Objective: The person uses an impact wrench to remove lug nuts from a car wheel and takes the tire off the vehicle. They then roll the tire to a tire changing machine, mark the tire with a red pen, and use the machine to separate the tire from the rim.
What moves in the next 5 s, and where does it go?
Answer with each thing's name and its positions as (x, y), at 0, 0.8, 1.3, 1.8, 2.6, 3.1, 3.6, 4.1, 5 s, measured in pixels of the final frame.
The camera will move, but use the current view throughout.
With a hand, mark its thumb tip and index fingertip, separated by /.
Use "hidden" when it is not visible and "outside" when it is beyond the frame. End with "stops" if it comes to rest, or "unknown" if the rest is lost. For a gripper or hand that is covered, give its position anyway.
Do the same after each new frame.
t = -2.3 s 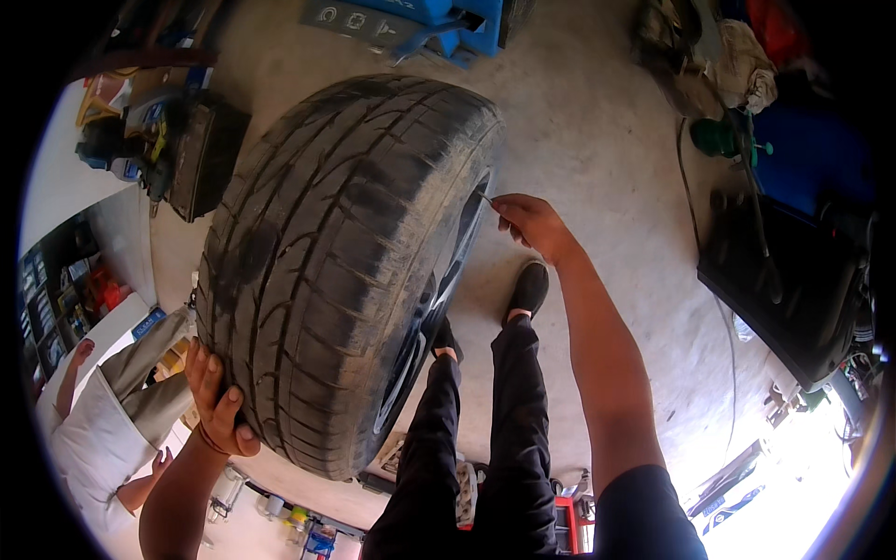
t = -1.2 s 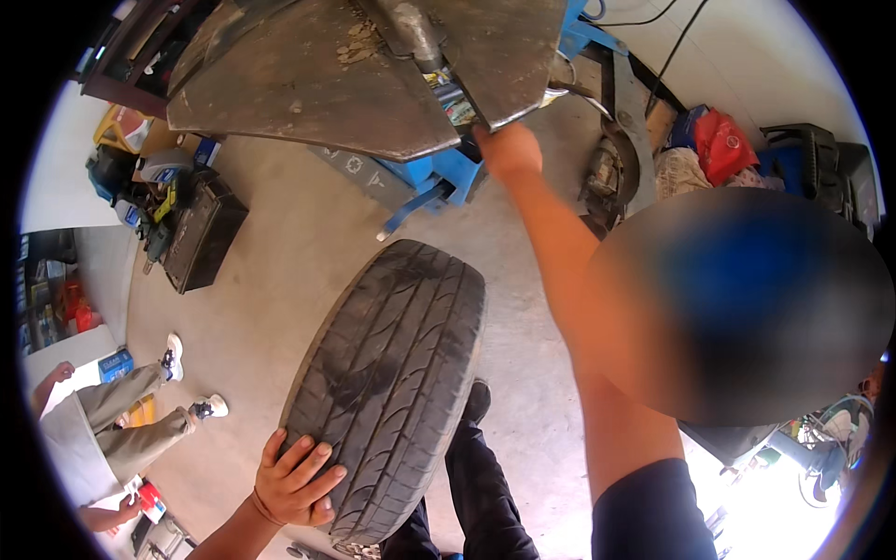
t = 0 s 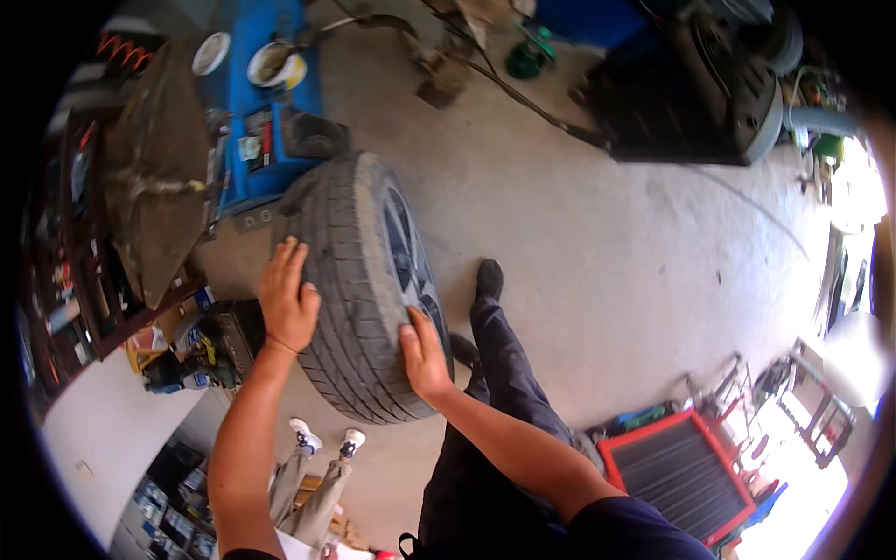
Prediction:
car wheel with tire: (367, 287) (403, 234) (356, 221) (355, 206) (356, 202) (349, 193) (363, 192) (333, 182) (350, 188)
left hand: (310, 286)/(305, 248) (331, 315)/(342, 305) (354, 210)/(334, 165) (259, 183)/(254, 175) (287, 250)/(320, 243) (261, 218)/(248, 203) (268, 206)/(253, 201) (304, 182)/(278, 165) (266, 233)/(267, 200)
right hand: (407, 332)/(412, 311) (435, 288)/(421, 291) (432, 218)/(417, 234) (411, 253)/(430, 242) (429, 244)/(424, 260) (392, 218)/(395, 226) (338, 217)/(400, 196) (476, 214)/(479, 216) outside

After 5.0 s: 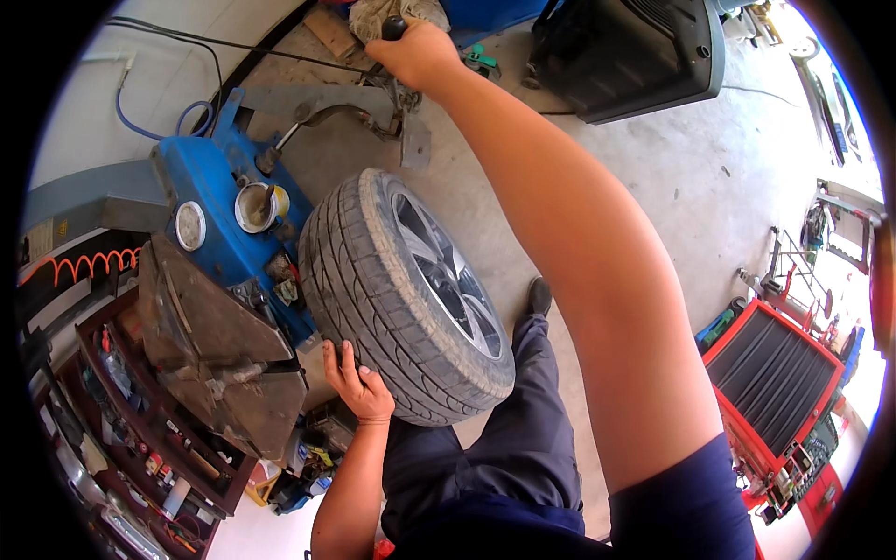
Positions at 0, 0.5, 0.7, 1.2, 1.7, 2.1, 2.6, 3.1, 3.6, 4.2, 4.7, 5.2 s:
car wheel with tire: (406, 297) (399, 292) (399, 293) (395, 294) (388, 296) (390, 300) (373, 302) (376, 301) (381, 304) (393, 305) (399, 305) (390, 311)
bead breaker arm with black-grip lever: (409, 123) (409, 129) (408, 135) (394, 147) (379, 161) stops
left hand: (359, 367)/(344, 341) (344, 360)/(330, 334) (343, 361)/(330, 334) (346, 360)/(331, 334) (347, 363)/(334, 337) (348, 362)/(333, 335) (373, 348)/(342, 324) unknown
right hand: (368, 49)/(386, 48) (354, 66)/(374, 58) (353, 76)/(372, 68) (347, 86)/(366, 82) (443, 243)/(460, 239) (448, 337)/(454, 329) (455, 332)/(458, 325) (456, 332)/(459, 324) (450, 338)/(454, 329) (440, 341)/(447, 332) (438, 343)/(445, 334) (426, 362)/(434, 350)

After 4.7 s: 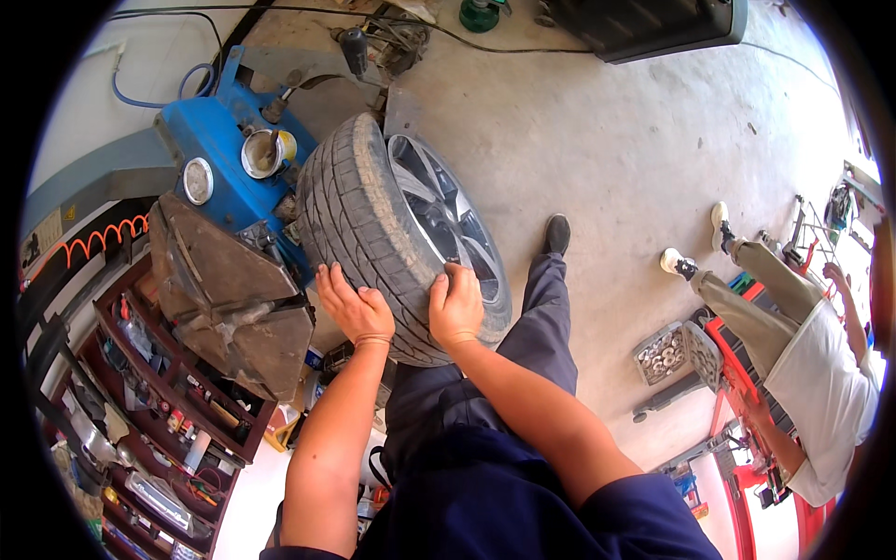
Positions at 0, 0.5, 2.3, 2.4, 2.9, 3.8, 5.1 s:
car wheel with tire: (400, 238) (393, 245) (411, 243) (422, 262) (442, 241) (414, 229) (409, 228)
left hand: (360, 287)/(333, 263) (356, 296)/(329, 272) (370, 320)/(390, 303) (345, 309)/(373, 290) (366, 265)/(349, 235) (348, 238)/(337, 207) (339, 235)/(329, 204)
right hand: (440, 276)/(448, 268) (429, 296)/(438, 284) (486, 253)/(486, 260) (484, 272)/(496, 286) (528, 240)/(527, 246) (327, 37)/(341, 10) (459, 235)/(475, 219)

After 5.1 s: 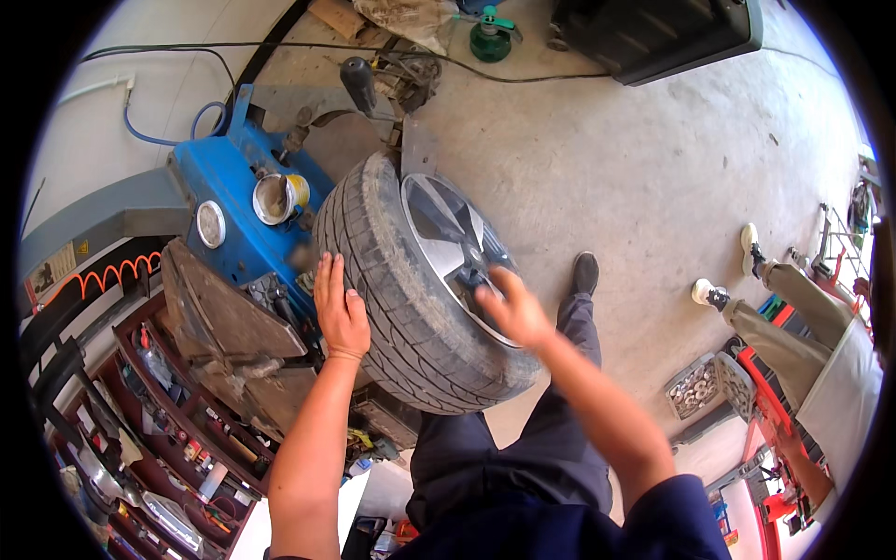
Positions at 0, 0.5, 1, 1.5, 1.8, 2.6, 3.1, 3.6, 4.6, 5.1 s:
car wheel with tire: (423, 283) (437, 288) (395, 312) (405, 302) (419, 304) (437, 310) (429, 316) (486, 263) (530, 319) (536, 255)
left hand: (348, 290)/(337, 257) (340, 287)/(333, 254) (347, 309)/(327, 290) (409, 345)/(395, 341) (418, 332)/(404, 336) (429, 321)/(418, 328) (414, 337)/(400, 333) (534, 259)/(499, 285) (608, 366)/(546, 354) (558, 360)/(533, 349)
right hand: (476, 290)/(494, 270) (452, 365)/(472, 317) (445, 362)/(477, 308) (442, 318)/(476, 276) (450, 296)/(487, 249) (480, 253)/(496, 227) (449, 297)/(484, 250) (552, 193)/(564, 168) (649, 300)/(635, 292) (654, 320)/(624, 316)

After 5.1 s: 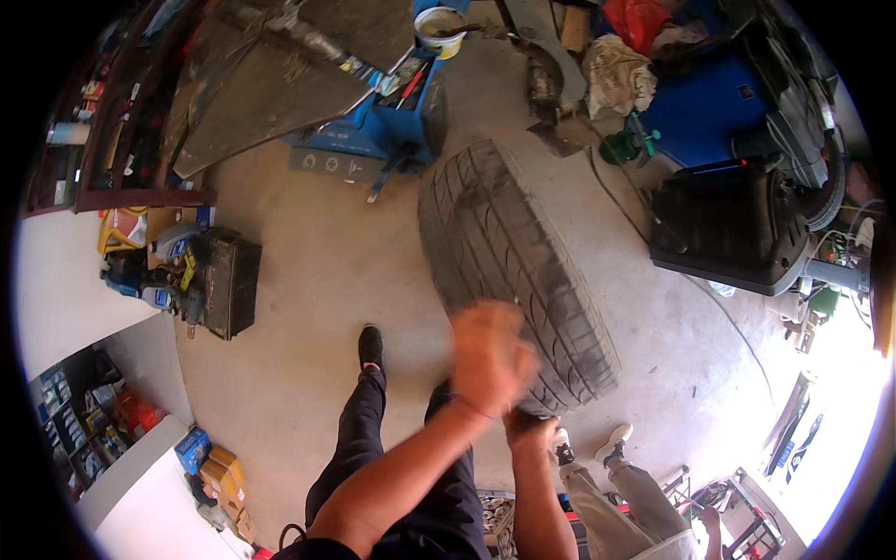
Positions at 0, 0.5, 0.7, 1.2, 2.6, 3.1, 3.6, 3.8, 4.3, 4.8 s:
car wheel with tire: (518, 277) (558, 213) (547, 198) (575, 198) (474, 210) (499, 175) (513, 155) (510, 155) (505, 156) (500, 148)
bead breaker arm with black-grip lever: (568, 129) (568, 129) (568, 129) (568, 129) (568, 129) (568, 129) (592, 111) (594, 106) (586, 103) (582, 93)
left hand: (518, 348)/(513, 317) (510, 233)/(525, 251) (483, 233)/(519, 246) (541, 221)/(549, 247) (381, 219)/(413, 234) (480, 146)/(492, 115) (479, 142)/(490, 113) (478, 149)/(488, 117) (474, 162)/(484, 127) (482, 161)/(490, 124)
right hand: (561, 405)/(534, 386) (661, 262)/(655, 262) (645, 237)/(645, 240) (695, 184)/(685, 202) (550, 238)/(530, 246) (485, 254)/(495, 248) (706, 114)/(698, 109) (672, 35)/(661, 37) (652, 49)/(644, 49) (650, 48)/(648, 55)

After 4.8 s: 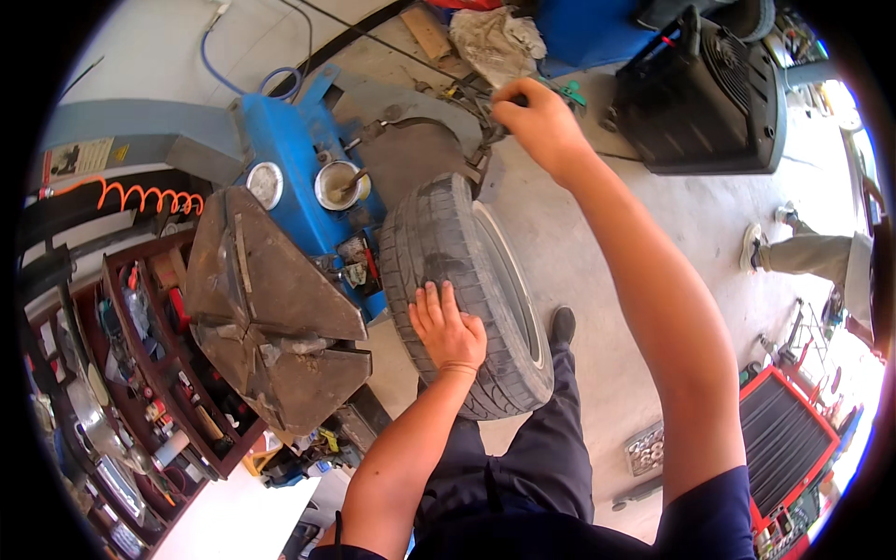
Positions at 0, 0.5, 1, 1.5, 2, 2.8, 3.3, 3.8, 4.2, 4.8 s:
car wheel with tire: (465, 294) (461, 294) (458, 293) (456, 294) (454, 299) (470, 300) (477, 307) (464, 301) (464, 302) (475, 322)
bead breaker arm with black-grip lever: (483, 157) (471, 162) (471, 175) stops
right hand: (496, 109)/(500, 103) (510, 113)/(513, 101) (535, 334)/(538, 330) (538, 349)/(537, 341) (540, 348)/(538, 342) (532, 347)/(532, 341) (544, 339)/(540, 337) (547, 359)/(547, 357) (548, 361)/(542, 359) (503, 283)/(495, 289)

